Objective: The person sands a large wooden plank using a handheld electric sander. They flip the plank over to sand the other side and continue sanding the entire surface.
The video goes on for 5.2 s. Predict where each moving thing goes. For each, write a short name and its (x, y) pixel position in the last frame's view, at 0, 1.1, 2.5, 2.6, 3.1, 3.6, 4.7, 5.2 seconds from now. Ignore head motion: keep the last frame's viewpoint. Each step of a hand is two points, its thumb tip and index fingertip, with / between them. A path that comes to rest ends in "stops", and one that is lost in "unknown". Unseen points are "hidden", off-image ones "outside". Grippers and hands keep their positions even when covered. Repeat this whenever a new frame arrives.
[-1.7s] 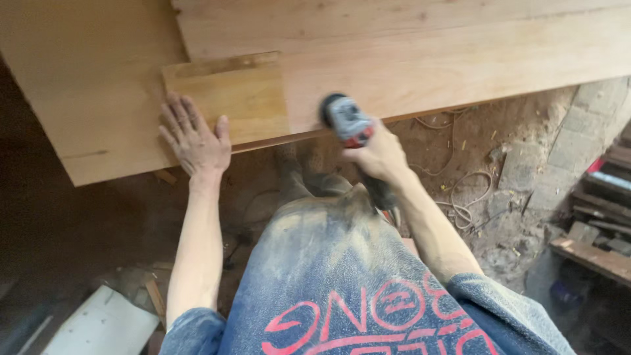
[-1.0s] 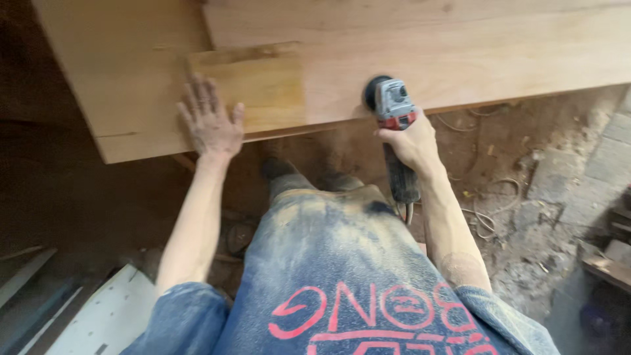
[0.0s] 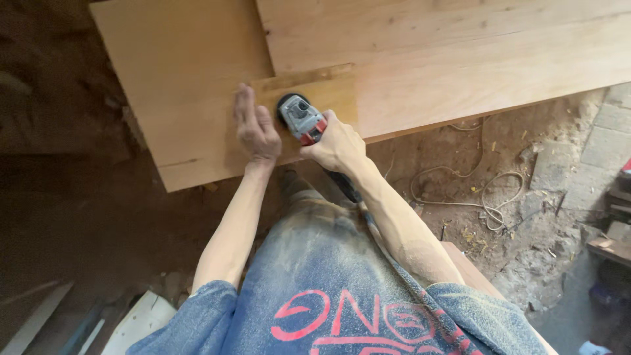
red and grey electric sander: (314, 137) (338, 104) (558, 138) (593, 133) (590, 95) (487, 92) outside outside
left hand: (262, 107)/(249, 87) (298, 111)/(275, 82) (410, 106)/(404, 64) (432, 101)/(424, 59) (469, 80)/(462, 45) (398, 79)/(379, 55) (569, 90)/(571, 53) (609, 98)/(630, 59)
right hand: (302, 153)/(322, 125) (325, 118)/(348, 93) (538, 136)/(549, 128) (574, 128)/(579, 122) (571, 96)/(579, 85) (474, 103)/(479, 77) outside outside

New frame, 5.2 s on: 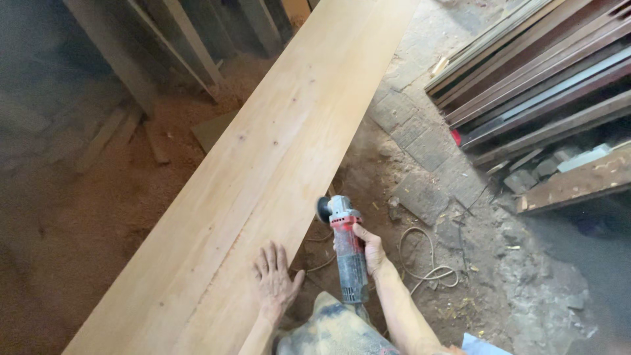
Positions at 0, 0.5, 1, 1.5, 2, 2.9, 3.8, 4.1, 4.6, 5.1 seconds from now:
red and grey electric sander: (347, 247) (361, 242) (423, 240) (412, 234) (376, 217) (375, 226) (375, 226) (375, 226) (375, 226) hidden
long pale plank with knots: (251, 187) (251, 187) (251, 187) (251, 187) (251, 187) (251, 187) (257, 181) (265, 192) (267, 191) (285, 198)
left hand: (301, 272)/(277, 245) (304, 257)/(295, 230) (383, 249)/(378, 238) (404, 228)/(395, 225) (367, 241)/(361, 239) (375, 231)/(369, 229) (309, 150)/(300, 140) (259, 140)/(230, 131) (260, 138)/(229, 130) (281, 142)/(251, 138)
right hand: (357, 224)/(338, 231) (374, 226)/(355, 229) (430, 223)/(416, 228) (411, 226)/(414, 226) (378, 228)/(378, 213) (364, 232)/(368, 223) (324, 172)/(334, 175) (329, 175)/(336, 177) (331, 173)/(335, 177) (348, 176)/(345, 180)

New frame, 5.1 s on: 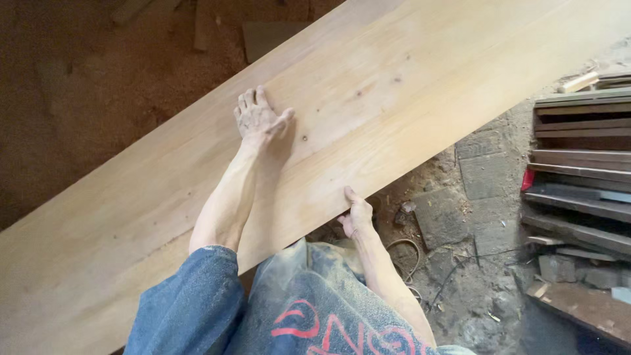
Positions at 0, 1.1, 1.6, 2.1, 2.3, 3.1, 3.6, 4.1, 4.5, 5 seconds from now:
long pale plank with knots: (281, 163) (256, 214) (233, 158) (243, 108) (253, 103) (261, 149) (262, 148) (227, 174) (216, 179) (217, 176)
left hand: (292, 110)/(261, 86) (200, 313)/(233, 255) (154, 155)/(111, 137) (147, 61)/(121, 69) (161, 65)/(138, 73) (203, 109)/(176, 113) (211, 116)/(178, 109) (212, 221)/(174, 238) (206, 245)/(216, 253) (207, 252)/(211, 266)
right hand: (349, 185)/(346, 183) (394, 144)/(390, 156) (283, 75)/(312, 41) (180, 32)/(193, 4) (192, 42)/(207, 22) (371, 147)/(403, 150) (373, 135)/(373, 140) (364, 139)/(351, 133) (345, 145)/(335, 138) (345, 148)/(334, 143)

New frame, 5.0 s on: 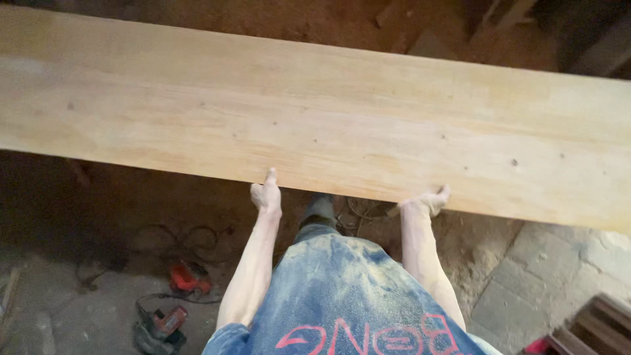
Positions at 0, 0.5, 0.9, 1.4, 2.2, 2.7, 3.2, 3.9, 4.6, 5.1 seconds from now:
long pale plank with knots: (330, 120) (377, 128) (404, 133) (211, 75) stops
left hand: (272, 169)/(262, 182) (282, 176)/(263, 188) (372, 153)/(370, 119) (417, 217)/(432, 207) outside outside outside outside outside (157, 278)/(160, 259)
right hand: (449, 185)/(438, 175) (436, 188)/(427, 191) (470, 162)/(509, 163) (456, 238)/(476, 255) outside outside outside outside outside outside

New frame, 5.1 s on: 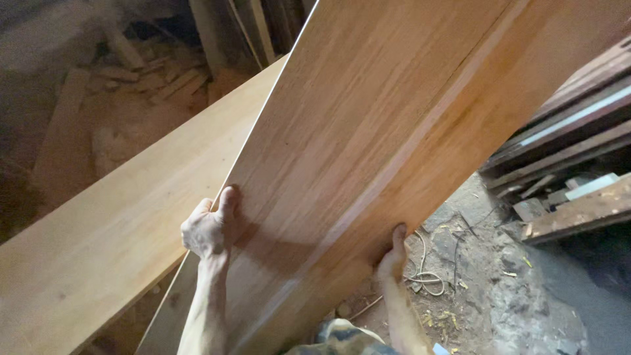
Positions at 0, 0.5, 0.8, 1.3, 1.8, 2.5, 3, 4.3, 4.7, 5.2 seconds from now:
long plank with white stripe: (345, 168) (287, 160) (269, 159) (288, 125) (281, 125) (247, 155) (266, 150) (250, 141) (255, 115) (312, 81)
left hand: (231, 184)/(223, 208) (219, 149)/(204, 178) (210, 136)/(193, 161) (236, 105)/(220, 124) (252, 75)/(235, 91) (254, 106)/(234, 96) (229, 94)/(208, 97) (225, 101)/(205, 84) (303, 142)/(302, 132) (371, 188)/(365, 193)
right hand: (404, 224)/(390, 216) (350, 184)/(337, 191) (326, 178)/(316, 188) (322, 147)/(319, 164) (327, 118)/(322, 132) (328, 118)/(318, 131) (317, 132)/(307, 139) (303, 127)/(299, 137) (324, 148)/(314, 161) (397, 203)/(390, 211)

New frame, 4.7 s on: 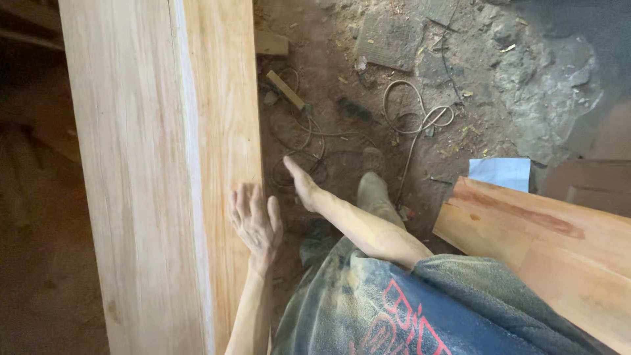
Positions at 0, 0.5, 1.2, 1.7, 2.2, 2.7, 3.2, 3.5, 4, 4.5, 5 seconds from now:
red and grey electric sander: (354, 109) (354, 109) (348, 111) (349, 115) (379, 123) outside outside outside outside outside outside
long plank with white stripe: (168, 182) (170, 62) (170, 62) (170, 62) (170, 62) (170, 62) (170, 62) (170, 62) (183, 5) outside outside
left hand: (272, 201)/(257, 187) (364, 140)/(358, 144) (342, 163)/(339, 166) (331, 209)/(327, 213) (390, 123)/(383, 124) outside outside outside outside outside outside
right hand: (287, 160)/(284, 169) (390, 114)/(386, 124) (358, 119)/(363, 104) (346, 116)/(354, 114) (392, 101)/(389, 102) outside outside outside outside outside outside

